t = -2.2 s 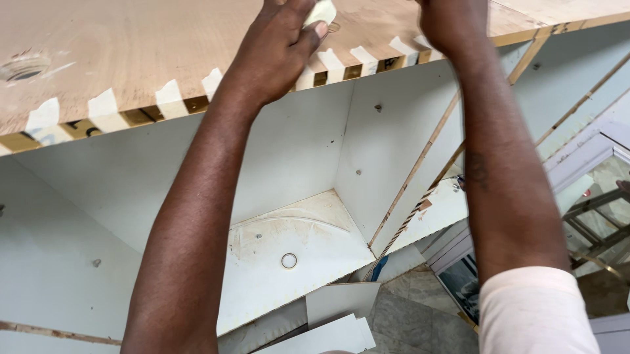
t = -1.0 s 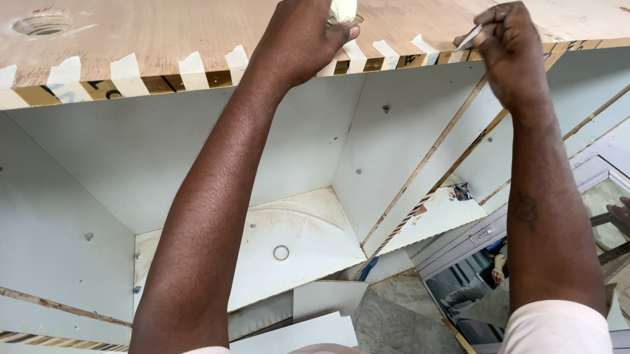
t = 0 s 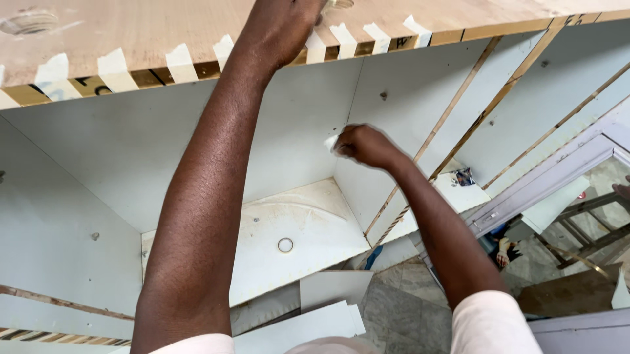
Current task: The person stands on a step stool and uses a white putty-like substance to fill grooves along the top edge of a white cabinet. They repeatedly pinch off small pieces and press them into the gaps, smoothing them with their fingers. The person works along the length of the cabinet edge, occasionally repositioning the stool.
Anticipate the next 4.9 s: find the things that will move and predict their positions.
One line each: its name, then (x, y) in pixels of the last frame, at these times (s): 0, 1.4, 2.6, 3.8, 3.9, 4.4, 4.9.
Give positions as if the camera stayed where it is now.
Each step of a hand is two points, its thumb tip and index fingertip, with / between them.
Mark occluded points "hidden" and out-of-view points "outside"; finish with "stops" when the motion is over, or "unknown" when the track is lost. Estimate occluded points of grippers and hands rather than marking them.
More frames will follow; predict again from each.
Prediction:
masking tape strip: (418, 31) (418, 31) (405, 46) (407, 48) (407, 48) (402, 64) (349, 117)
left hand: outside/(321, 4) (347, 28)/(320, 18) (344, 25)/(326, 13) (315, 28)/(308, 41) (323, 23)/(314, 31) (330, 2)/(313, 12) outside/(320, 11)
right hand: (342, 147)/(340, 144) (417, 11)/(418, 10) (403, 26)/(400, 30) (413, 48)/(416, 58) (418, 45)/(425, 52) (407, 74)/(411, 81) (346, 128)/(343, 127)

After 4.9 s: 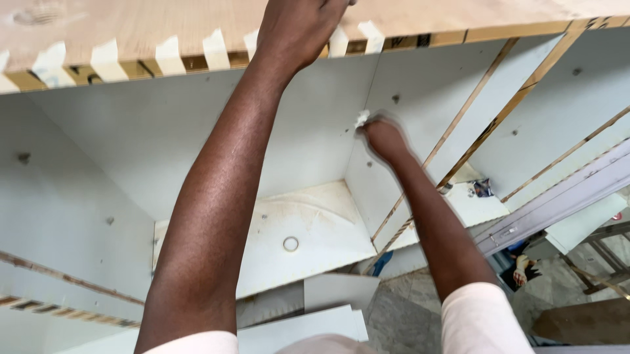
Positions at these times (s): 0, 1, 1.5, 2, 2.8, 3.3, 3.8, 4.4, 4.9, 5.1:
masking tape strip: (361, 120) (367, 9) hidden hidden hidden hidden hidden hidden hidden hidden
masking tape strip: (372, 36) (372, 36) (372, 36) (372, 36) (375, 49) (366, 53) (367, 71) (289, 181) (350, 16) outside
left hand: outside/(336, 11) (347, 27)/(350, 1) (361, 17)/(357, 0) (378, 39)/outside (355, 24)/(340, 12) (356, 8)/(340, 15) (354, 2)/(343, 14) outside outside (367, 18)/outside
right hand: (358, 130)/(355, 129) outside/(379, 1) outside (391, 20)/(382, 25) (382, 28)/(389, 21) (379, 49)/(385, 54) (384, 76)/(391, 83) (297, 188)/(293, 177) (376, 28)/(370, 26) (384, 4)/(382, 8)

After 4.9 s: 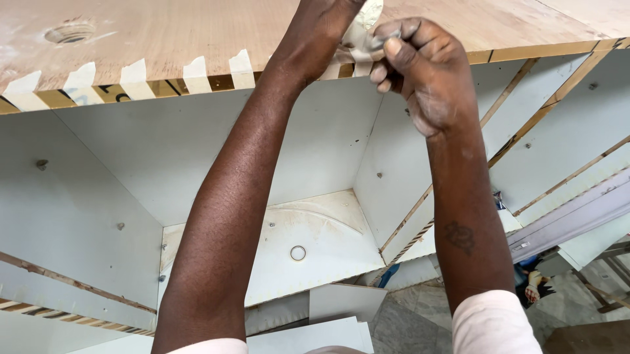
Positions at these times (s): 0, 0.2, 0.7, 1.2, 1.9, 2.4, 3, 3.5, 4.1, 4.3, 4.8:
ball of crumpled masking tape: (367, 14) (362, 15) (366, 14) (342, 20) (308, 30) hidden hidden hidden (330, 58) (295, 109) (282, 153)
masking tape strip: (378, 41) (395, 21) hidden hidden hidden hidden hidden hidden hidden hidden hidden
masking tape strip: (362, 65) (362, 65) (362, 65) (362, 65) (360, 53) (356, 50) (347, 91) (329, 84) (307, 182) (305, 159) (294, 151)
left hand: outside/(366, 6) (383, 31)/(370, 8) (362, 26)/(367, 24) (357, 13)/(358, 25) (340, 20)/(322, 20) (332, 26)/(315, 38) (330, 30)/(313, 38) unknown
right hand: (393, 42)/(386, 40) (401, 18)/(399, 22) outside/(389, 8) (382, 15)/(384, 11) (374, 18)/(369, 19) (350, 45)/(354, 33) (346, 89)/(350, 91) (340, 78)/(341, 75) (303, 190)/(299, 187) (338, 160)/(331, 159) (307, 150)/(302, 152)

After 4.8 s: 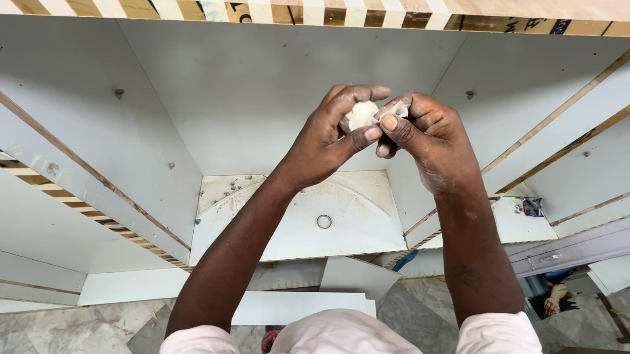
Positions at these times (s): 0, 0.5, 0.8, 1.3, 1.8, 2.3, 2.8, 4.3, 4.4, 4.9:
ball of crumpled masking tape: (361, 116) (356, 155) (337, 161) (349, 194) (330, 196) (325, 202) (336, 207) (347, 192) stops
masking tape strip: (392, 113) (384, 146) (359, 143) hidden hidden hidden hidden hidden hidden hidden
masking tape strip: (438, 14) (438, 14) (438, 14) (438, 14) (438, 14) (438, 14) (438, 14) (430, 8) (431, 4) (419, 23)
left hand: (378, 132)/(382, 90) (363, 172)/(369, 124) (343, 174)/(347, 133) (362, 223)/(374, 195) (357, 211)/(349, 182) (351, 197)/(353, 201) (347, 211)/(361, 209) (349, 207)/(360, 175) (350, 206)/(361, 175) (349, 198)/(357, 173)
right hand: (390, 117)/(381, 119) (384, 121)/(382, 120) (396, 150)/(365, 139) (360, 165)/(355, 148) outside outside outside outside outside (423, 26)/(432, 35)

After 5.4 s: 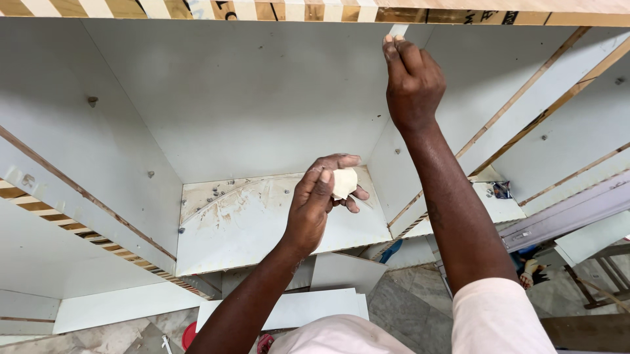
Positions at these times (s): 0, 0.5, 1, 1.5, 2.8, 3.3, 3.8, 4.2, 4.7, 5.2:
ball of crumpled masking tape: (343, 182) (320, 182) (281, 170) (288, 177) (298, 218) (292, 205) (302, 202) (299, 196) (292, 197) (243, 177)
masking tape strip: (397, 32) (337, 135) (302, 181) (307, 177) hidden hidden hidden hidden hidden hidden
masking tape strip: (367, 11) (367, 11) (367, 11) (367, 11) (367, 11) outside (365, 8) (372, 44) (372, 41) (288, 188)
left hand: (325, 170)/(352, 163) (295, 181)/(325, 157) (258, 181)/(277, 148) (294, 185)/(289, 148) (299, 206)/(307, 200) (294, 198)/(298, 186) (305, 216)/(311, 183) (297, 194)/(306, 177) (271, 194)/(296, 172) (214, 188)/(240, 154)
right hand: (388, 44)/(392, 43) (338, 145)/(340, 142) (310, 195)/(304, 196) (310, 173)/(305, 167) outside outside (389, 9)/(396, 10) (385, 47)/(389, 54) (387, 41)/(388, 45) (307, 180)/(300, 187)

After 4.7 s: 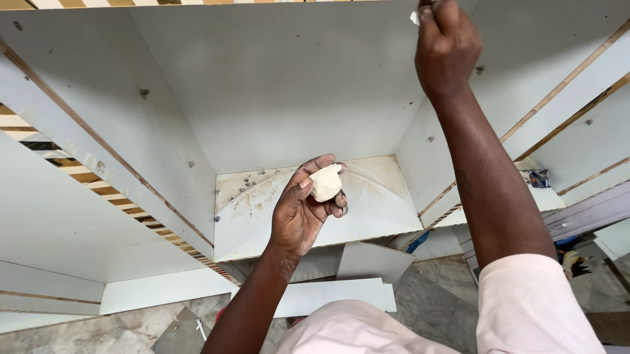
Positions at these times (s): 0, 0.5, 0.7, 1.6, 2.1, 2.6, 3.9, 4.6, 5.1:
ball of crumpled masking tape: (325, 183) (276, 163) (293, 169) (303, 182) (313, 179) (301, 208) (305, 197) (300, 180) (312, 190)
masking tape strip: (415, 18) (329, 169) (311, 175) (323, 170) hidden hidden hidden hidden hidden
left hand: (305, 180)/(328, 159) (250, 174)/(273, 141) (282, 190)/(291, 147) (285, 188)/(305, 161) (291, 178)/(303, 158) (292, 185)/(311, 176) (294, 158)/(306, 162) (297, 168)/(303, 152) (307, 174)/(317, 167)
right hand: (424, 20)/(425, 24) (339, 166)/(332, 174) (313, 175)/(307, 183) (320, 177)/(314, 164) (318, 192)/(328, 170) (296, 229)/(302, 188) outside outside outside

